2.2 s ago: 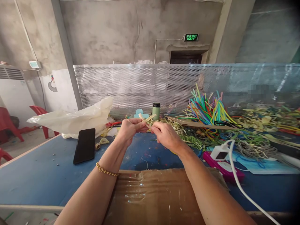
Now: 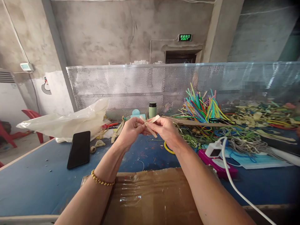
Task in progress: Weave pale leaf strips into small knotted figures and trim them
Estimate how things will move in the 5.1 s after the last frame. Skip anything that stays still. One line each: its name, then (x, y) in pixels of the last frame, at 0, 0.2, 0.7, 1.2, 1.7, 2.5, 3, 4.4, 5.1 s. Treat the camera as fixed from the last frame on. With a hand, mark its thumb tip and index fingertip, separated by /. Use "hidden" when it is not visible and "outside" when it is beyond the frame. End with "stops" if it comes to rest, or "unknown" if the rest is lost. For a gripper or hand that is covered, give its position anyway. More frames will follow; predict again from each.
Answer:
left hand: (149, 125)/(145, 124) (149, 125)/(145, 122) (150, 124)/(146, 118) (151, 123)/(151, 123) (151, 126)/(152, 128) (154, 127)/(151, 130) (153, 125)/(154, 130) (150, 127)/(151, 128) (148, 124)/(146, 128)
right hand: (145, 123)/(145, 124) (144, 124)/(144, 126) (146, 122)/(148, 125) (146, 119)/(151, 129) (149, 119)/(150, 119) (148, 120)/(150, 124) (149, 119)/(150, 123) (151, 117)/(153, 124) (145, 125)/(148, 132)

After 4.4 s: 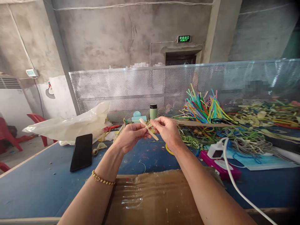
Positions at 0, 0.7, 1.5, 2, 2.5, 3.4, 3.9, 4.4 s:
pale woven leaf strip figure: (148, 127) (145, 124) (143, 124) (145, 126) (144, 126) (146, 124) (144, 124) (148, 128)
left hand: (150, 129)/(151, 130) (148, 126)/(146, 130) (146, 125)/(142, 131) (151, 128)/(149, 128) (149, 126)/(144, 130) (149, 127)/(146, 123) (145, 125)/(144, 127) (150, 128)/(152, 126)
right hand: (151, 119)/(153, 126) (145, 127)/(148, 134) (144, 128)/(148, 134) (147, 123)/(150, 127) (148, 123)/(152, 129) (147, 126)/(146, 126) (155, 117)/(151, 117) (147, 125)/(149, 128)

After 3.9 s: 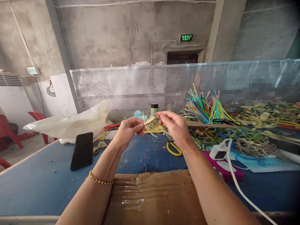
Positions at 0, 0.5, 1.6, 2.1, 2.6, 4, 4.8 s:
pale woven leaf strip figure: (146, 124) (149, 127) (150, 126) (149, 130) (149, 129) (150, 125) (148, 126)
left hand: (147, 125)/(145, 126) (152, 127)/(153, 126) (153, 128)/(151, 127) (153, 127)/(151, 131) (154, 126)/(156, 126) (152, 126)/(153, 128) (153, 126)/(151, 129)
right hand: (156, 116)/(153, 116) (149, 125)/(151, 127) (147, 125)/(149, 127) (146, 131)/(147, 129) (147, 129)/(150, 129) (150, 126)/(151, 127) (150, 124)/(153, 129)

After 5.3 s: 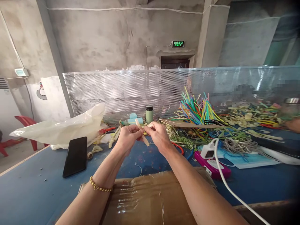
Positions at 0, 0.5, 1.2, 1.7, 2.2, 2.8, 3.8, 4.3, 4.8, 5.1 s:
left hand: (146, 130)/(145, 133) (145, 130)/(146, 131) (142, 133)/(143, 125) (141, 130)/(143, 122) (144, 128)/(147, 128) (148, 130)/(149, 134) (143, 133)/(143, 129) (144, 132)/(143, 123) (149, 131)/(151, 132) (148, 130)/(148, 135)
right hand: (145, 126)/(149, 131) (144, 125)/(148, 131) (143, 133)/(141, 131) (142, 129)/(142, 126) (143, 127)/(140, 126) (143, 127)/(144, 130) (140, 132)/(143, 136) (143, 129)/(144, 134) (144, 126)/(146, 135) (145, 124)/(147, 129)

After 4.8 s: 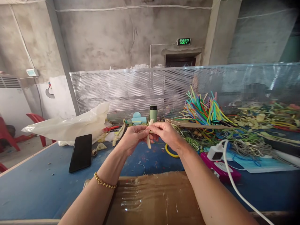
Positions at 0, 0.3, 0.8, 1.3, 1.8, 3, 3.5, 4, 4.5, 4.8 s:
left hand: (154, 131)/(156, 132) (152, 130)/(152, 135) (153, 129)/(153, 133) (153, 133)/(152, 136) (147, 126)/(148, 127) (147, 129)/(147, 131) (151, 131)/(152, 132) (151, 130)/(150, 134) (150, 130)/(151, 130) (150, 129)/(151, 131)
right hand: (148, 126)/(150, 135) (150, 124)/(152, 129) (148, 125)/(150, 130) (147, 127)/(149, 131) (156, 118)/(154, 123) (145, 134)/(148, 140) (148, 126)/(151, 132) (148, 127)/(152, 132) (147, 126)/(151, 131) (151, 121)/(153, 129)

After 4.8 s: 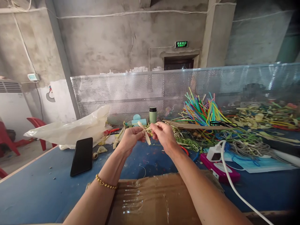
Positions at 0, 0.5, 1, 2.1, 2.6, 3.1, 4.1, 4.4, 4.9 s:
pale woven leaf strip figure: (145, 131) (146, 130) (148, 132) (151, 126) (146, 127) (146, 128) (148, 130) stops
left hand: (149, 131)/(150, 134) (149, 132)/(147, 123) (152, 132)/(150, 121) (144, 129)/(145, 124) (150, 128)/(151, 133) (147, 129)/(147, 135) (151, 130)/(152, 132) (151, 130)/(151, 132) (152, 130)/(153, 137)
right hand: (150, 124)/(152, 131) (145, 133)/(143, 131) (148, 133)/(149, 134) (151, 124)/(152, 128) (151, 121)/(150, 127) (157, 120)/(155, 123) (148, 126)/(148, 130) (149, 129)/(149, 130) (150, 130)/(149, 130)

